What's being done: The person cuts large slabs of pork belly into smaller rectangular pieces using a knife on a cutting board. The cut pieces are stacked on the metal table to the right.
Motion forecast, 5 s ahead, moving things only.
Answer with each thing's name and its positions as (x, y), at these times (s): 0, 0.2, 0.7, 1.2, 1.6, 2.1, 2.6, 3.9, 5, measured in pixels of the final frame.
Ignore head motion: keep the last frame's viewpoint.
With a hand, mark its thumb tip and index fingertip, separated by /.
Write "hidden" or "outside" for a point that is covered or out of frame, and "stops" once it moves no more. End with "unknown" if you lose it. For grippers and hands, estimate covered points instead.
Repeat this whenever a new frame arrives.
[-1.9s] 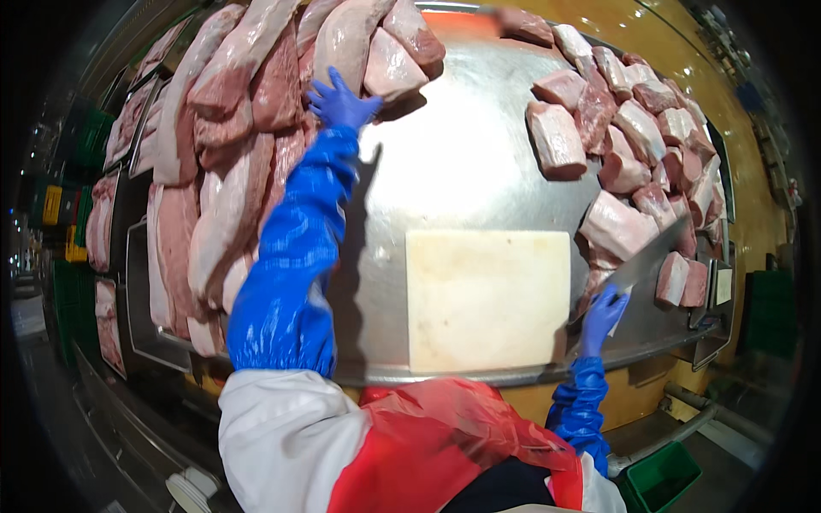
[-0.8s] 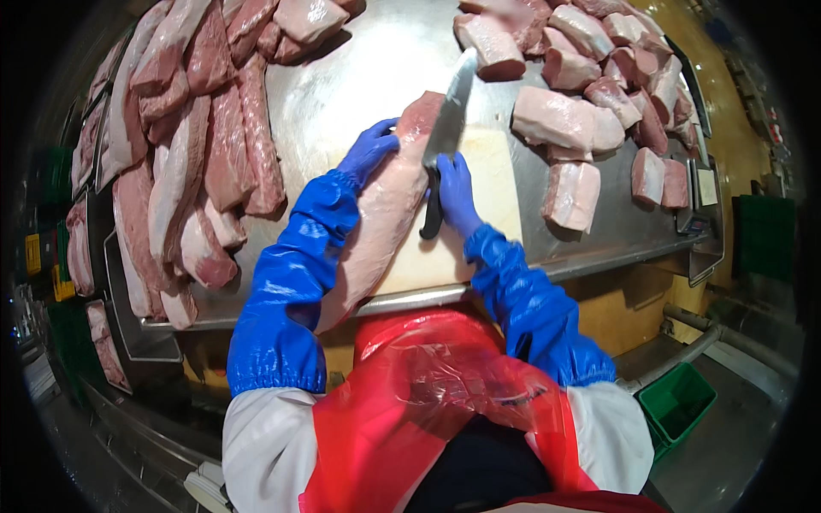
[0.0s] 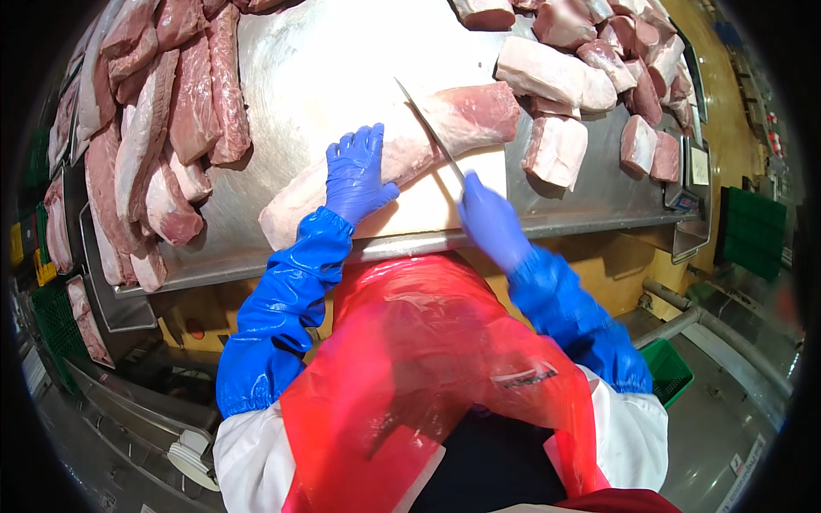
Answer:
large black-handled knife: (434, 135) (430, 126) (351, 180) (381, 225) (513, 167) (623, 146) (606, 151) (500, 137) (355, 151)
long pork slab: (391, 154) (385, 155) (316, 189) (279, 155) (424, 174) (514, 110) (559, 143) stops
long pork slab: (227, 83) (227, 83) (227, 83) (227, 83) (227, 83) (227, 83) (227, 83) (433, 162) (383, 165)
cut pork piece: hidden hidden (476, 130) (476, 130) (508, 109) hidden hidden hidden hidden
cut pork piece: hidden hidden hidden (393, 160) (473, 186) (563, 148) (608, 165) stops
left hand: (389, 184)/(379, 127) (385, 179)/(365, 122) (326, 224)/(303, 165) (288, 150)/(283, 116) (421, 158)/(439, 162) (528, 117)/(513, 89) (334, 87)/(294, 60) (363, 174)/(353, 116) (332, 199)/(315, 152)
right hand: (461, 199)/(468, 187) (450, 173)/(455, 162) (385, 244)/(392, 233) (417, 286)/(424, 281) (499, 194)/(496, 186) (614, 169)/(607, 167) (581, 159)/(583, 157) (494, 187)/(498, 185) (387, 227)/(391, 213)

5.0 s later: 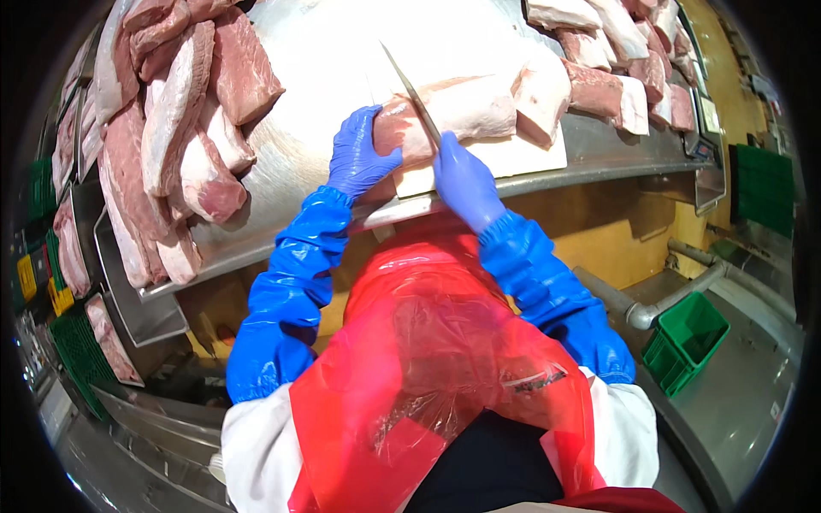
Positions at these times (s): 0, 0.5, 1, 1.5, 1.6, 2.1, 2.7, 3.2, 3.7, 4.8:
large black-handled knife: (416, 103) (435, 155) (407, 86) (538, 41) (597, 36) (409, 80) (603, 61) (550, 78) (489, 93) (405, 89)
long pork slab: (443, 115) (465, 111) (465, 111) hidden hidden hidden hidden hidden hidden hidden
long pork slab: (177, 105) (177, 105) (177, 105) (177, 105) (177, 105) (198, 92) (451, 65) (494, 100) (478, 104) (451, 119)
cut pork piece: (540, 96) (540, 96) (540, 96) (577, 93) (581, 99) (592, 116) stops
small pork end piece: hidden (361, 74) (294, 35) (283, 180) (131, 262) hidden hidden hidden hidden hidden
left hand: (394, 154)/(371, 110) (356, 86)/(339, 67) (316, 34)/(280, 24) (255, 191)/(257, 172) (128, 283)/(130, 263) (211, 114)/(197, 99) (520, 78)/(491, 76) (420, 145)/(411, 89) (452, 139)/(453, 88) (392, 154)/(382, 119)
right hand: (457, 172)/(458, 160) (458, 210)/(462, 204) (402, 129)/(399, 131) (537, 71)/(539, 75) (588, 58)/(591, 63) (410, 99)/(402, 100) (596, 90)/(590, 87) (547, 116)/(549, 122) (511, 150)/(514, 146) (423, 141)/(428, 135)

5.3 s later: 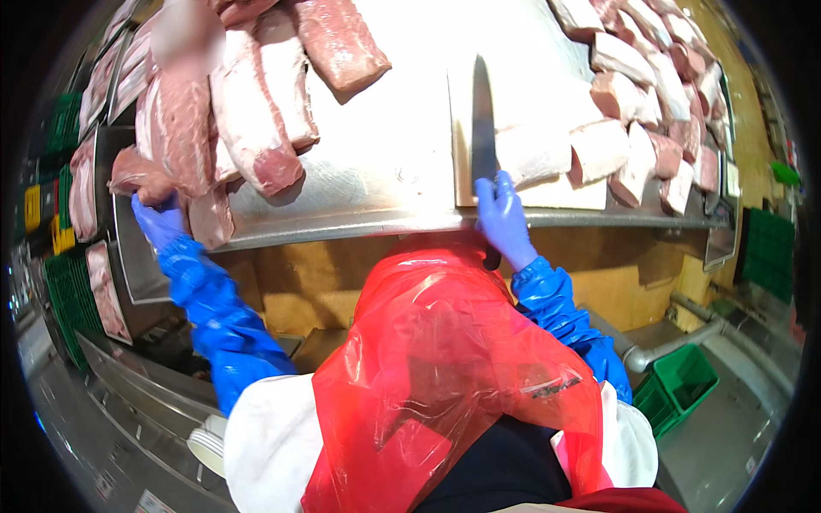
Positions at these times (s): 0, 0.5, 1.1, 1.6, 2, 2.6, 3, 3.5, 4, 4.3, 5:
large black-handled knife: (484, 135) (629, 157) (725, 152) (603, 118) (582, 101) (644, 131) (625, 144) (568, 121) (564, 114) (484, 40) (540, 97)
long pork slab: (530, 151) (563, 117) (689, 132) hidden hidden hidden hidden hidden hidden hidden hidden
long pork slab: (340, 41) (340, 41) (340, 41) (328, 12) (385, 65) (464, 75) (500, 116) (498, 126) (503, 149) (496, 109) (514, 109)
cut pork piece: (598, 150) (598, 150) (708, 140) (694, 128) stops
left hand: (145, 193)/(150, 180) (535, 140)/(533, 100) (678, 120)/(674, 122) (345, 24)/(301, 14) (403, 91)/(403, 78) (405, 103)/(404, 103) (566, 128)/(554, 91) (407, 184)/(381, 133) (489, 157)/(485, 126) (534, 192)/(530, 164) (502, 117)/(498, 89)
right hand: (483, 187)/(485, 191) (620, 177)/(618, 174) (717, 156)/(712, 153) (604, 145)/(603, 140) (578, 122)/(588, 121) (631, 149)/(624, 147) (615, 164)/(611, 168) (572, 176)/(572, 169) (556, 122)/(553, 123) (501, 57)/(497, 66) (548, 153)/(553, 146)

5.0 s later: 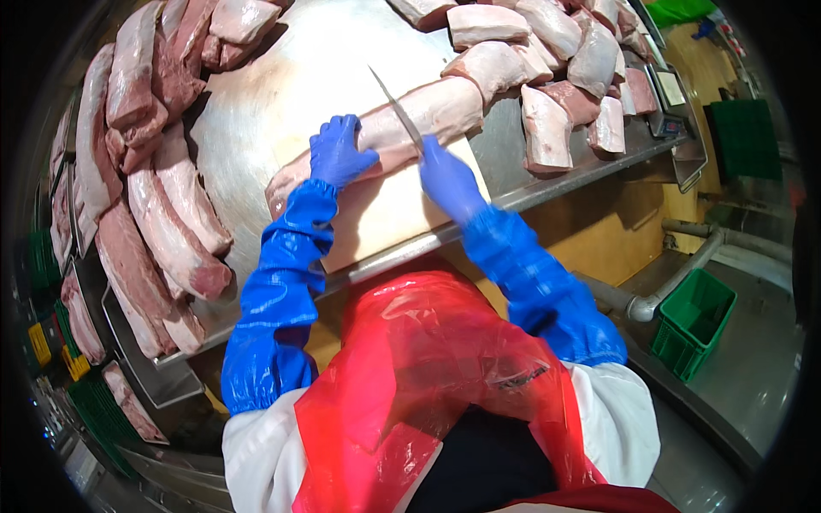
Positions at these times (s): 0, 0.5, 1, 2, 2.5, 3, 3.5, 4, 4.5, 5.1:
large black-handled knife: (400, 114) (424, 166) (310, 155) (406, 141) (490, 121) (621, 68) (581, 95) (550, 76) (558, 84) (521, 85)
long pork slab: (382, 139) (351, 153) (345, 156) (367, 151) (367, 107) (550, 45) (541, 30) stops
long pork slab: outside outside outside outside outside outside outside outside outside (353, 19)
cut pork piece: hidden (437, 117) (437, 117) (437, 117) (437, 117) (587, 42) hidden hidden hidden hidden
left hand: (372, 153)/(359, 126) (352, 146)/(332, 124) (304, 202)/(286, 170) (221, 251)/(207, 231) (390, 87)/(393, 72) (545, 38)/(526, 16) (245, 5)/(211, 23) (251, 5)/(210, 31) outside (350, 33)/(336, 37)
right hand: (429, 167)/(434, 157) (445, 203)/(445, 193) (338, 204)/(343, 194) (408, 188)/(413, 192) (489, 147)/(483, 142) (615, 75)/(609, 75) (569, 125)/(573, 126) (540, 102)/(538, 100) (545, 114)/(549, 115) (513, 112)/(512, 111)

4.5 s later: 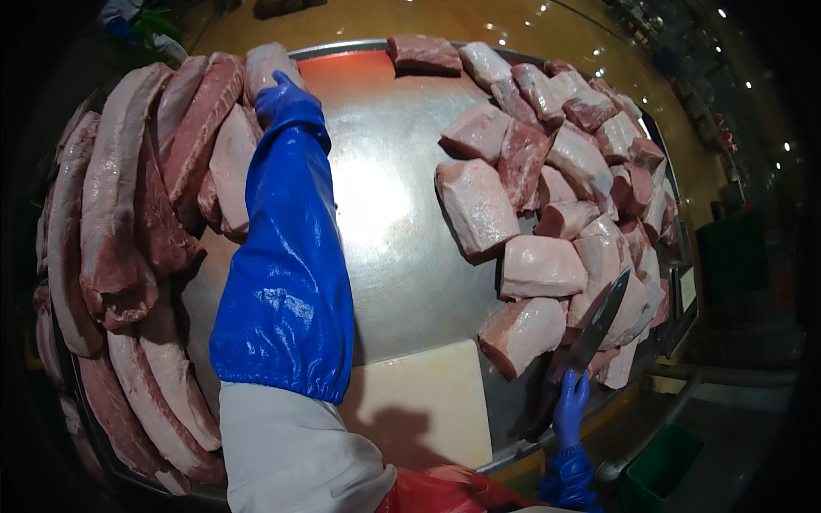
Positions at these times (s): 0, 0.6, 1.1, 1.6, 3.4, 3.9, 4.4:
large black-handled knife: (593, 333) (558, 345) (454, 373) (378, 401) (410, 465) (501, 405) (666, 272)
long pork slab: (273, 77) (394, 212) (382, 422) (380, 449) (366, 452) (359, 394) (626, 291)
cut pork piece: hidden hidden hidden hidden (446, 417) (446, 417) (642, 309)
left hand: (316, 96)/(276, 70) (385, 232)/(366, 219) (362, 451)/(339, 405) (374, 462)/(349, 435) (122, 469)/(119, 468) (395, 393)/(395, 361) (634, 300)/(623, 277)
right hand: (570, 372)/(572, 364) (541, 377)/(540, 367) (453, 408)/(451, 402) (415, 445)/(419, 434) (422, 497)/(429, 496) (500, 426)/(498, 408) (656, 302)/(645, 296)

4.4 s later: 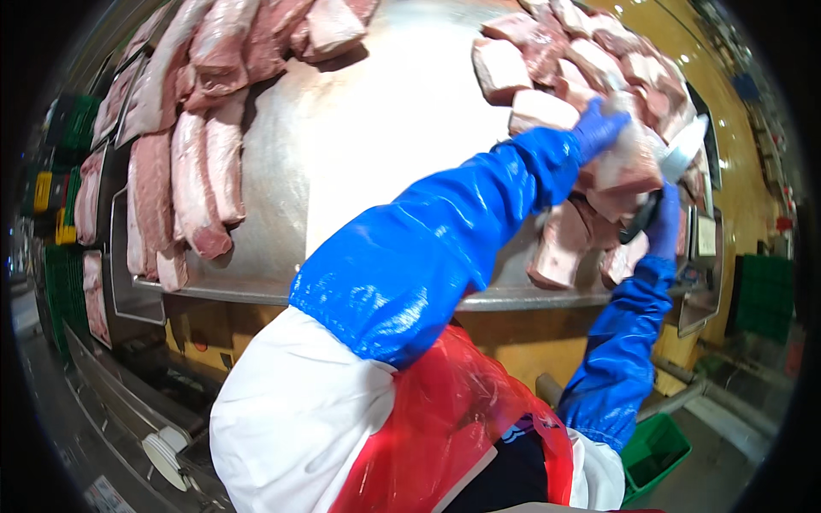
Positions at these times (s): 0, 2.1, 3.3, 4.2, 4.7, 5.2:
large black-handled knife: (670, 167) (426, 185) (549, 220) (564, 236) (392, 179) (406, 246)
long pork slab: (195, 182) (387, 209) (347, 208) (391, 203) (373, 214) (350, 208)
left hand: (620, 133)/(616, 129) (384, 235)/(383, 178) (499, 234)/(510, 204) (442, 222)/(436, 171) (350, 241)/(356, 174) (356, 205)/(362, 148)
right hand: (660, 193)/(651, 189) (441, 253)/(450, 244) (533, 246)/(535, 236) (546, 269)/(547, 270) (402, 243)/(413, 234) (408, 289)/(415, 284)

